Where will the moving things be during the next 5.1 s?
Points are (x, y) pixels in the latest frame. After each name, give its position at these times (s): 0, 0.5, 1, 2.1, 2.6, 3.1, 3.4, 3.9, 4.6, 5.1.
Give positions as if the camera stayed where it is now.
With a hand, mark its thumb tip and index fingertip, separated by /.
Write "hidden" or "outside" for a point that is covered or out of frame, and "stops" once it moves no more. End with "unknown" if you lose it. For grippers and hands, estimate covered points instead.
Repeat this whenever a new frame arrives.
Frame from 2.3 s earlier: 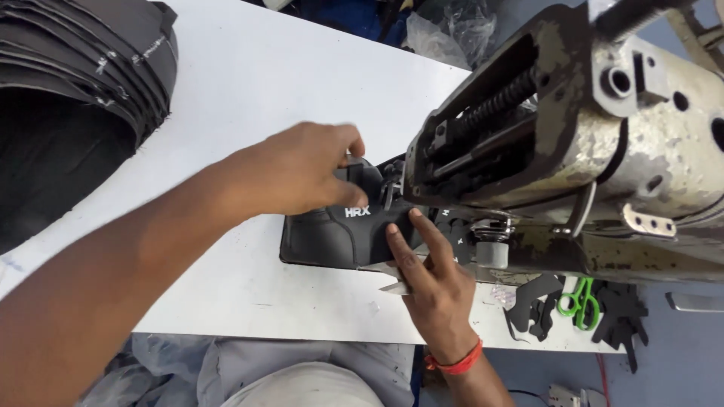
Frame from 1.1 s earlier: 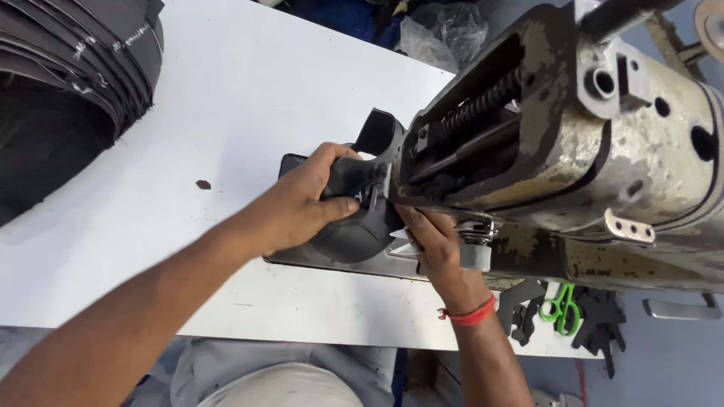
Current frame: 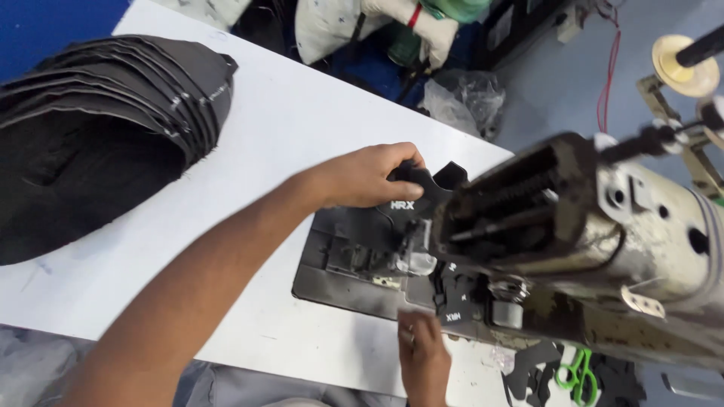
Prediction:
black shoe upper with HRX logo: (402, 209) (392, 212) (384, 211) (388, 224) stops
small thread snips: (395, 343) (386, 364) (384, 362) (382, 362) (384, 358) (393, 362) outside (714, 386) (708, 371) (702, 369)
left hand: (415, 200)/(416, 179) (409, 171)/(399, 192) (384, 155)/(402, 177) (254, 323)/(257, 309) unknown
right hand: (404, 330)/(404, 315) (387, 365)/(385, 337) (381, 358)/(383, 336) (380, 363)/(384, 338) (381, 362)/(386, 337) (390, 362)/(396, 337) (602, 398)/(607, 390) (715, 350)/outside (710, 345)/outside (700, 343)/outside

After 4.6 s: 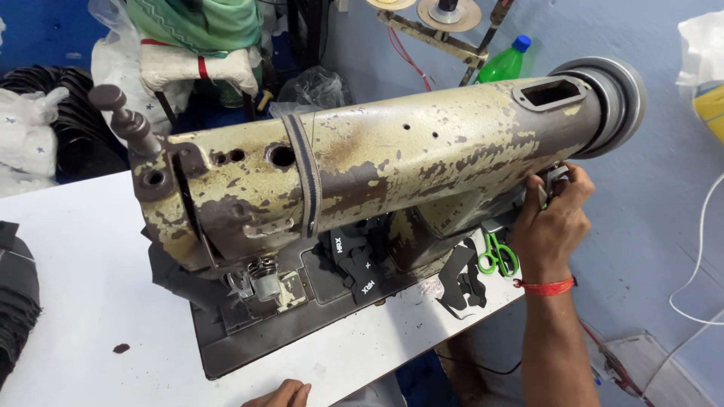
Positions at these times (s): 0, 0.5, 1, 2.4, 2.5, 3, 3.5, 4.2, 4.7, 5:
black HRX logo patch: (369, 285) (369, 285) (369, 285) (369, 285) (369, 285) (376, 279) (383, 273) (386, 294) (388, 285) (383, 281)
small thread snips: (545, 194) (547, 194) (544, 192) (568, 229) (560, 269) (371, 293) (392, 292) (416, 292) (416, 278) (410, 275)
left hand: (304, 385)/(299, 385) (305, 387)/(299, 388) (303, 388)/(299, 388) (307, 392)/(301, 393) (308, 391)/(301, 392) (310, 394)/(305, 398) outside outside outside outside
right hand: (534, 173)/(565, 169) (534, 175)/(570, 170) (532, 173)/(568, 168) (542, 204)/(561, 207) (524, 248)/(524, 252) (375, 294)/(375, 278) (394, 282)/(396, 274) (393, 296)/(399, 291) (397, 286)/(400, 278) (393, 282)/(396, 276)

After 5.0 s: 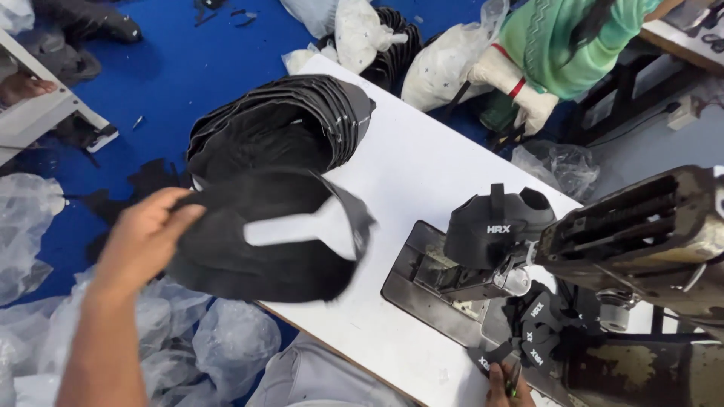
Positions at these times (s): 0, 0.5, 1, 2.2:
black shoe upper with heel strap: (269, 235) (347, 281) (340, 282) (339, 286)
small thread snips: (512, 379) (504, 384) (498, 393) (496, 389)
left hand: (199, 209)/(199, 198) (336, 222)/(333, 210) (295, 230)/(280, 210) (340, 218)/(321, 210)

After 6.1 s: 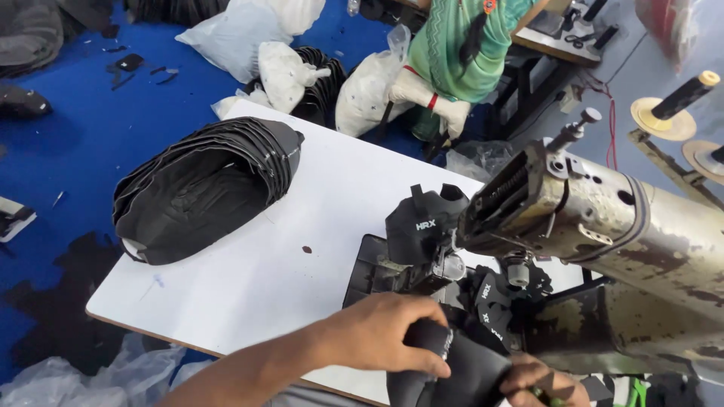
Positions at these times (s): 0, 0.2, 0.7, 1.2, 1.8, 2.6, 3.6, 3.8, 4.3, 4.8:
black shoe upper with heel strap: (450, 367) (446, 351) (438, 342) (446, 337) (442, 343) (440, 343) (427, 332) stops
black HRX logo patch: hidden (495, 324) (481, 357) (436, 366) (439, 361) (438, 346) (428, 326) stops
small thread snips: (547, 398) (537, 355) (525, 348) (485, 375) (483, 365) (494, 322) (474, 302) (473, 302) (476, 299) (477, 308)
left hand: (445, 379)/(442, 336) (441, 360)/(429, 317) (439, 343)/(422, 322) (440, 336)/(435, 312) (443, 342)/(432, 336) (441, 325)/(424, 323) (430, 303)/(417, 297) (421, 304)/(413, 298) (427, 309)/(420, 299) (427, 313)/(415, 303)
right hand: (511, 397)/(509, 390) (506, 361)/(503, 359) (491, 346)/(492, 354) (456, 370)/(473, 346) (445, 363)/(467, 348) (468, 330)/(473, 303) (438, 318)/(465, 295) (436, 318)/(464, 300) (442, 318)/(461, 298) (440, 333)/(462, 302)

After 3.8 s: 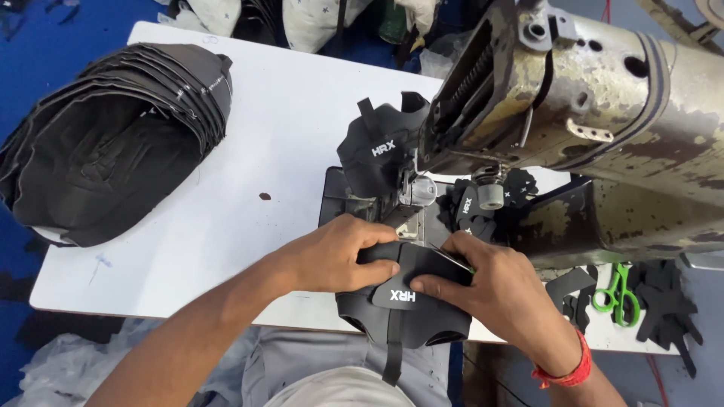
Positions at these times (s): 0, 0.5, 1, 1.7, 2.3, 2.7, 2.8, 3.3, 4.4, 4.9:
black shoe upper with heel strap: (403, 300) (403, 297) (403, 302) (402, 300) (401, 297) (402, 296) (402, 295) (397, 290) (398, 272) (398, 248)
black HRX logo patch: (403, 292) (404, 290) (402, 295) (403, 294) (403, 292) (403, 290) (403, 290) (397, 284) (397, 263) (396, 240)
small thread snips: (455, 259) (458, 255) (460, 263) (461, 260) (463, 257) (463, 256) (464, 257) (456, 255) (455, 233) (456, 213)
left hand: (393, 272)/(386, 263) (400, 277)/(395, 263) (401, 281)/(390, 268) (400, 284)/(395, 270) (400, 283)/(393, 266) (402, 281)/(395, 262) (402, 280)/(394, 263) (393, 272)/(384, 259) (397, 237)/(392, 241) (394, 214)/(386, 224)
right hand: (412, 285)/(445, 255) (419, 283)/(443, 253) (419, 300)/(444, 257) (419, 295)/(443, 250) (424, 294)/(444, 247) (423, 291)/(443, 250) (426, 294)/(444, 248) (419, 286)/(438, 243) (415, 264)/(438, 225) (413, 239)/(426, 201)

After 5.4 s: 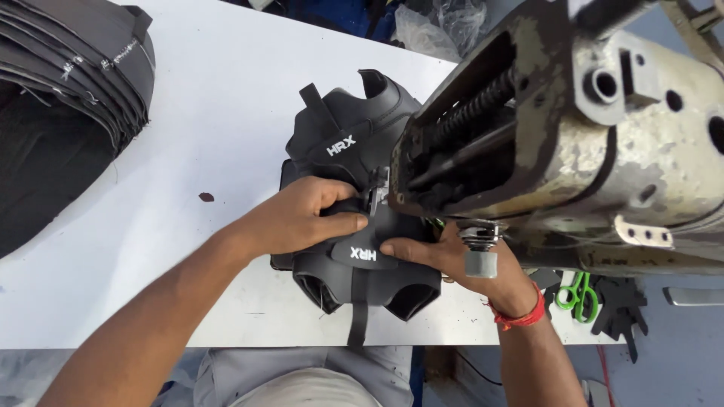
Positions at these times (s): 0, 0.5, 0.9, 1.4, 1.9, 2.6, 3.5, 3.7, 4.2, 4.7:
black shoe upper with HRX logo: (345, 138) (345, 138) (345, 138) (345, 138) (345, 138) (345, 138) (345, 138) (345, 138) (345, 138) (271, 170)
black shoe upper with heel strap: (366, 262) (362, 241) (368, 242) (367, 242) (345, 237) (354, 232) (359, 239) (360, 239) (364, 236) (379, 220)
black HRX logo patch: (364, 251) (360, 221) (360, 224) (355, 218) (348, 190) (337, 184) (341, 195) (343, 194) (349, 187) (371, 230)
small thread snips: hidden hidden hidden hidden (419, 228) hidden (430, 261) (431, 266) (432, 275) hidden
left hand: (363, 222)/(361, 224) (350, 201)/(356, 193) (346, 250)/(327, 190) (356, 235)/(329, 175) (350, 204)/(355, 149) (345, 201)/(328, 168) (345, 215)/(324, 187) (346, 212)/(323, 184) (321, 173)/(317, 166) (310, 247)/(297, 266)
right hand: (386, 251)/(393, 208) (385, 226)/(388, 211) (381, 230)/(391, 220) (398, 220)/(397, 212) (403, 245)/(386, 216) (410, 215)/(415, 213) (405, 243)/(406, 222) (408, 242)/(407, 223) (414, 261)/(430, 221) (487, 233)/(484, 225)

